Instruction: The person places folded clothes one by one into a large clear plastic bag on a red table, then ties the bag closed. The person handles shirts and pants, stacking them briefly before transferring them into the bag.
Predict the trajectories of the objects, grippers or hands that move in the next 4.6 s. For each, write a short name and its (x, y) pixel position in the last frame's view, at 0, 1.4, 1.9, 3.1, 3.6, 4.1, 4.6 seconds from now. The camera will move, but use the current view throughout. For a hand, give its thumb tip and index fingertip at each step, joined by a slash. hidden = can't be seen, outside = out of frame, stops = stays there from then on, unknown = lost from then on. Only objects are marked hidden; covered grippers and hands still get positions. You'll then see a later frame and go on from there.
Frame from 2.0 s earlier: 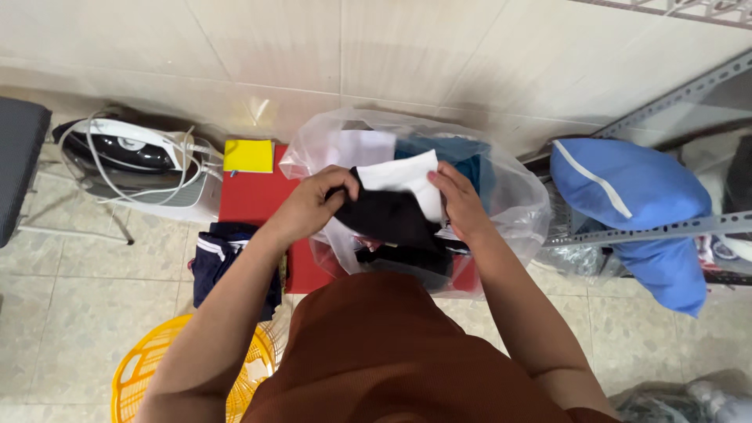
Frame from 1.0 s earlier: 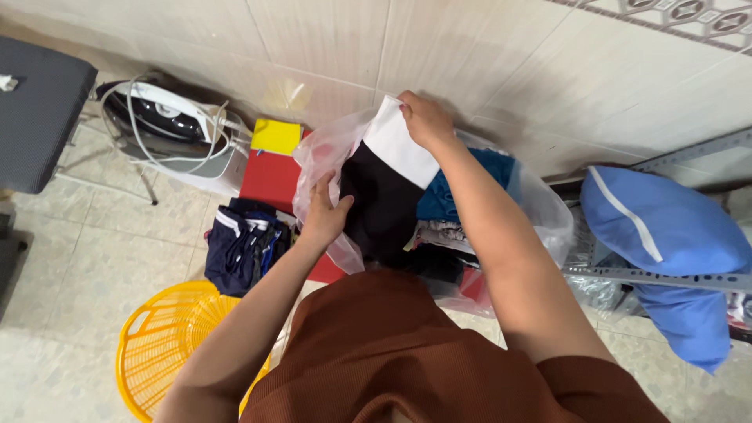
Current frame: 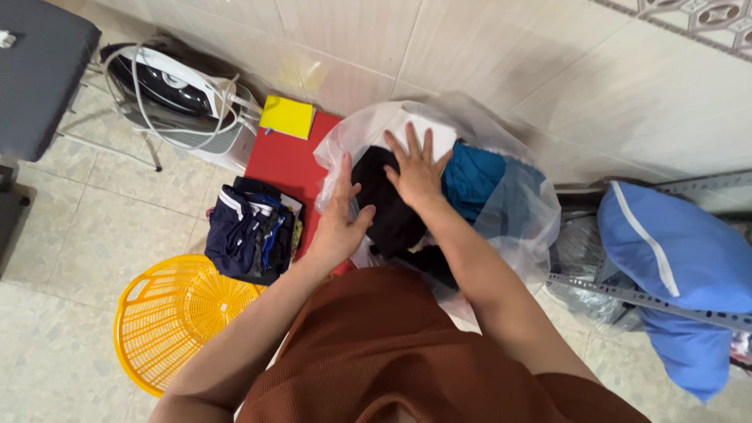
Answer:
black and white garment: (397, 182) (389, 195) (385, 194) (392, 172) stops
navy garment with white stripes: (237, 231) (237, 231) (237, 231) (210, 220) (213, 221) (228, 208) (377, 173)
large clear plastic bag: (441, 206) (422, 216) (410, 226) (403, 210) (411, 206) (453, 203) (498, 235)
left hand: (371, 212)/(342, 155) (264, 245)/(264, 232) (381, 277)/(383, 263) (236, 235)/(203, 216) (235, 227)/(213, 213) (207, 209)/(213, 211) (333, 185)/(362, 162)
right hand: (386, 172)/(388, 136) (368, 196)/(380, 160) (370, 194)/(387, 160) (402, 235)/(396, 215) (400, 239)/(395, 219) (444, 234)/(452, 205) (546, 252)/(585, 219)

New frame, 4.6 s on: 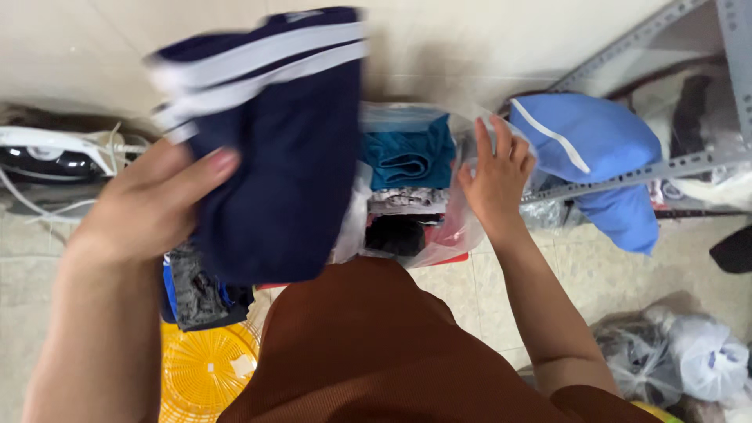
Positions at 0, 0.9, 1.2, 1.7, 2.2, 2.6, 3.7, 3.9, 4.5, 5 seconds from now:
navy garment with white stripes: (276, 147) (429, 119) (412, 149) (385, 139) stops
dark gray garment: (202, 291) (202, 291) (202, 291) (189, 279) (183, 274) (180, 278) (163, 252) (200, 236) (429, 128) (421, 143)
large clear plastic bag: (429, 182) (390, 169) stops
left hand: (226, 160)/(251, 135) (421, 158)/(438, 127) (404, 186)/(419, 146) (308, 143)/(308, 108) (179, 289)/(160, 297) (172, 301)/(173, 311) (160, 265)/(154, 253) (192, 242)/(195, 215) (385, 89)/(390, 92) (390, 166)/(391, 156)
right hand: (463, 169)/(479, 126) (473, 124)/(478, 84) (460, 131)/(470, 96) (401, 162)/(402, 132) (349, 162)/(339, 131) (340, 175)/(326, 143) (339, 182)/(321, 150) (333, 188)/(316, 144) (484, 124)/(477, 113) (449, 155)/(453, 137)

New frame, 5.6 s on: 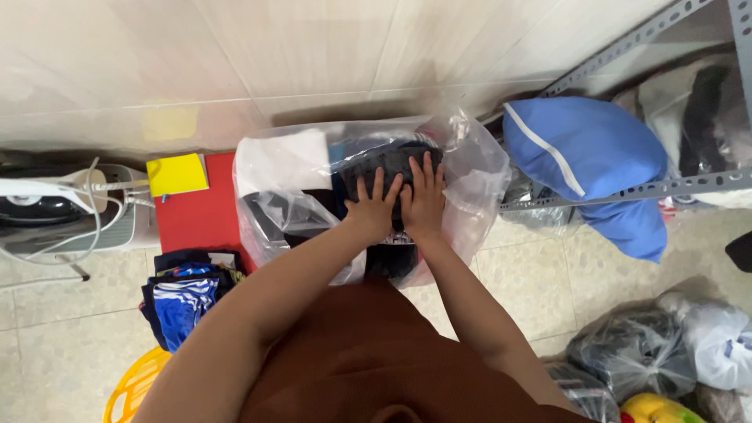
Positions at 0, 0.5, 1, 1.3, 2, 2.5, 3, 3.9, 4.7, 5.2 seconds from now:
dark gray garment: (391, 170) (388, 166) (385, 159) (393, 167) (413, 151) stops
blue striped and black clothes bundle: (184, 305) (184, 305) (184, 305) (184, 305) (211, 291) (232, 293) (230, 280) (220, 274) (211, 282) (218, 283)
large clear plastic bag: (374, 197) (374, 197) (374, 197) (362, 201) (368, 179) stops
left hand: (390, 227)/(400, 176) (396, 222)/(408, 173) (390, 238)/(405, 165) (302, 240)/(298, 231) (191, 322)/(128, 321) (203, 335)/(213, 373) (200, 316)/(232, 307) (177, 317)/(224, 304) (179, 310)/(196, 302) (202, 309)/(208, 319)
right hand: (406, 188)/(413, 161) (416, 186)/(426, 157) (412, 183)/(422, 152) (381, 201)/(377, 176) (310, 268)/(291, 259) (312, 266)/(293, 257) (306, 268)/(290, 260) (312, 266)/(297, 255) (316, 263)/(301, 252) (322, 265)/(306, 252)

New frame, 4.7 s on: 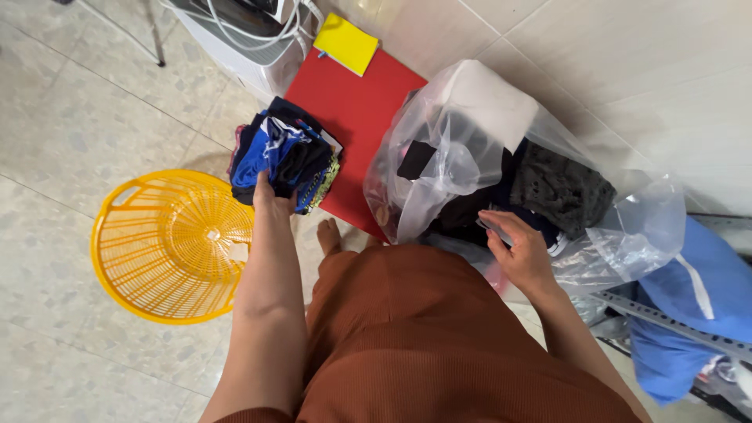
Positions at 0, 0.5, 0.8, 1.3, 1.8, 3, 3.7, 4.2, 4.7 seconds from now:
blue striped and black clothes bundle: (276, 156) (284, 163) (288, 164) (287, 158) (287, 152) (278, 111) (626, 220) (512, 172) (503, 131)
large clear plastic bag: (515, 182) (515, 182) (515, 182) (515, 182) (515, 182) (515, 182) (550, 199) (608, 194) (608, 194)
left hand: (264, 165)/(278, 168) (287, 180)/(277, 190) (263, 174)/(278, 179) (276, 174)/(287, 191) (277, 165)/(283, 176) (262, 129)/(262, 112) (579, 220)/(592, 179) (475, 170)/(467, 141) (481, 130)/(448, 133)
right hand: (488, 231)/(483, 212) (494, 237)/(489, 216) (500, 236)/(494, 217) (497, 237)/(490, 217) (496, 241)/(483, 223) (412, 153)/(406, 93) (679, 247)/(642, 205) (537, 189)/(532, 176) (522, 159)/(527, 143)

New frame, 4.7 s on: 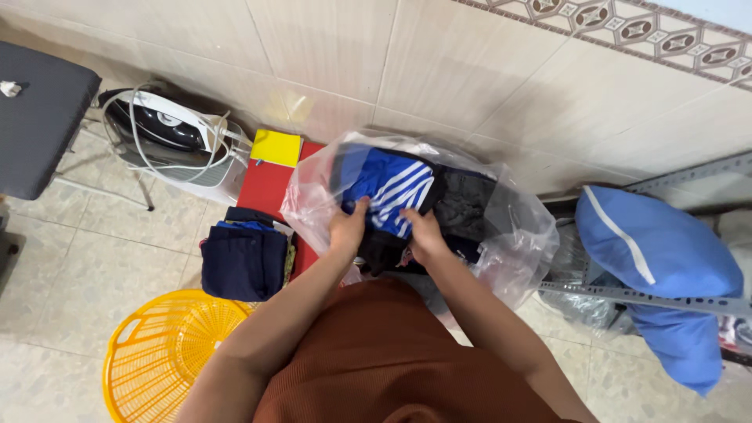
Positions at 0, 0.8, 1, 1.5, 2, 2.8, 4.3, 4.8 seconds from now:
blue striped and black clothes bundle: (385, 194) (412, 199) (387, 199) (387, 209) (377, 222) (383, 228) (386, 212) (386, 212)
large clear plastic bag: (421, 223) (382, 251) (369, 252) (390, 254) (426, 259) (403, 268) (417, 243) (411, 237)
left hand: (365, 199)/(347, 208) (386, 230)/(380, 204) (383, 238)/(360, 198) (379, 240)/(380, 225) (358, 227)/(345, 201) (493, 279)/(432, 208) (289, 182)/(282, 178) (340, 214)/(366, 217)
right hand: (402, 213)/(408, 197) (361, 223)/(361, 188) (354, 206)/(346, 190) (341, 233)/(342, 194) (395, 231)/(400, 201) (343, 272)/(326, 223) (418, 288)/(415, 230) (379, 274)/(371, 222)

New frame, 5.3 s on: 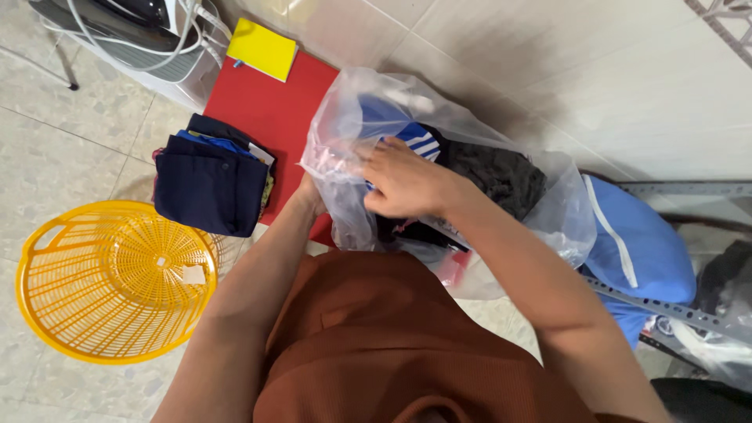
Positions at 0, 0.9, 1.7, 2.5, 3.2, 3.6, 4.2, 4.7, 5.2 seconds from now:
plain navy garment: (209, 188) (209, 188) (209, 188) (198, 197) (201, 192) (200, 191) (200, 132) (620, 172) (609, 179)
large clear plastic bag: (447, 182) (451, 178) (451, 182) (385, 198) (404, 200) (410, 193) (451, 199) (490, 217) (504, 200)
left hand: (333, 147)/(353, 148) (313, 139)/(335, 137) (320, 141)/(349, 151) (210, 220)/(168, 247) (208, 206)/(209, 205) (206, 205)/(210, 205) (192, 155)/(198, 154) (566, 213)/(574, 174) (575, 206)/(575, 170)
right hand: (373, 199)/(341, 166) (391, 200)/(381, 171) (373, 162)/(346, 131) (493, 180)/(476, 185) (472, 189)/(455, 191) (463, 173)/(443, 171) (432, 184)/(422, 158) (436, 150)/(437, 128) (429, 177)/(415, 147)

